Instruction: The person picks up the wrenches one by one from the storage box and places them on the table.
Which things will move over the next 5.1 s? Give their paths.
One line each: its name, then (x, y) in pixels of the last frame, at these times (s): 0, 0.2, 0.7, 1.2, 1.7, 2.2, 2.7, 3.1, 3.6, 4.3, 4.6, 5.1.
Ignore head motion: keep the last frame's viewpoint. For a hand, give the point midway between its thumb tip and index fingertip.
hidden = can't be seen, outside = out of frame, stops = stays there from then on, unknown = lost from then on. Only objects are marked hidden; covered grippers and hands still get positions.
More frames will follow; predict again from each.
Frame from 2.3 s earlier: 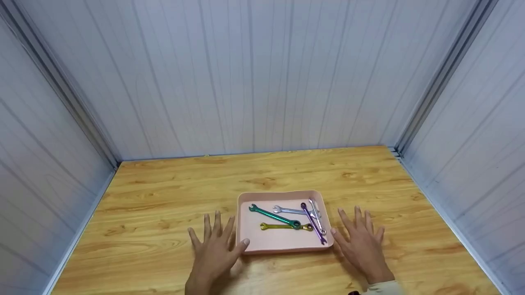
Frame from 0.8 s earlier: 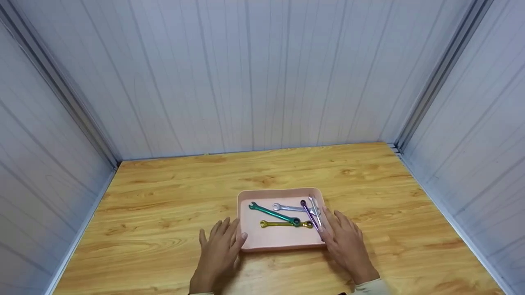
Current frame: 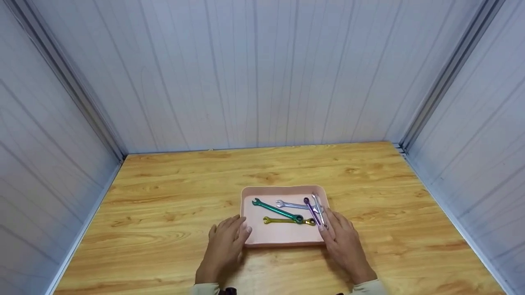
left hand: (245, 221) (245, 220) (243, 213) (244, 209) (247, 212) stops
right hand: (320, 215) (320, 215) (322, 215) (323, 215) (323, 215) (324, 213) (321, 212) (321, 208) (313, 202) (306, 204) stops

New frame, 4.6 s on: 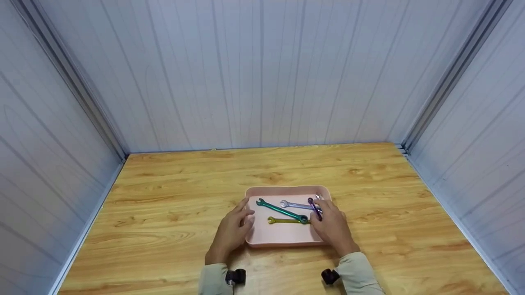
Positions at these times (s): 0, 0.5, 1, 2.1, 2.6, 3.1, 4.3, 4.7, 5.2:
purple wrench: (319, 216) (318, 214) (318, 213) (309, 211) (305, 209) (305, 209) (303, 208) (303, 208) hidden
right hand: (309, 206) (309, 208) (307, 205) (296, 205) (300, 204) (303, 204) (299, 206) (294, 208) (284, 206)

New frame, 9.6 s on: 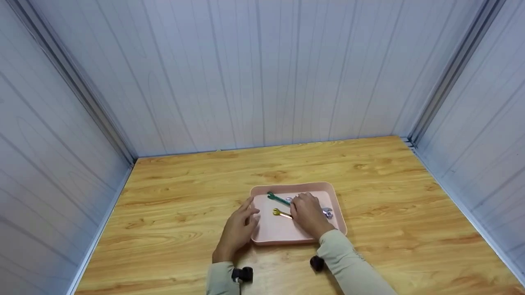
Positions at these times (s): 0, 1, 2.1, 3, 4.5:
green wrench: (289, 204) (290, 201) (295, 194) (301, 195) (304, 197)
right hand: (289, 204) (291, 203) (295, 196) (299, 194) (302, 193)

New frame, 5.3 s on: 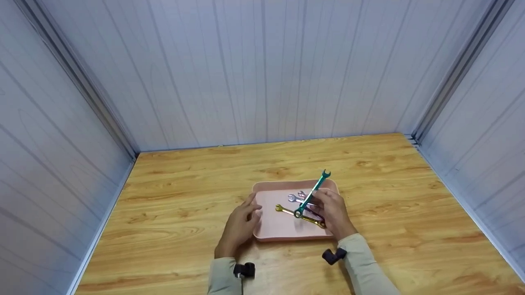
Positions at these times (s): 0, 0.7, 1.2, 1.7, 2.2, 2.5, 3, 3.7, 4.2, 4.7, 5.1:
green wrench: (313, 193) (323, 194) (336, 194) (347, 197) (352, 199) (353, 199) (358, 200) (367, 202) (372, 207) (380, 209) (385, 212)
right hand: (310, 191) (322, 191) (335, 190) (346, 193) (349, 195) (352, 196) (356, 196) (365, 198) (369, 202) (374, 205) (379, 208)

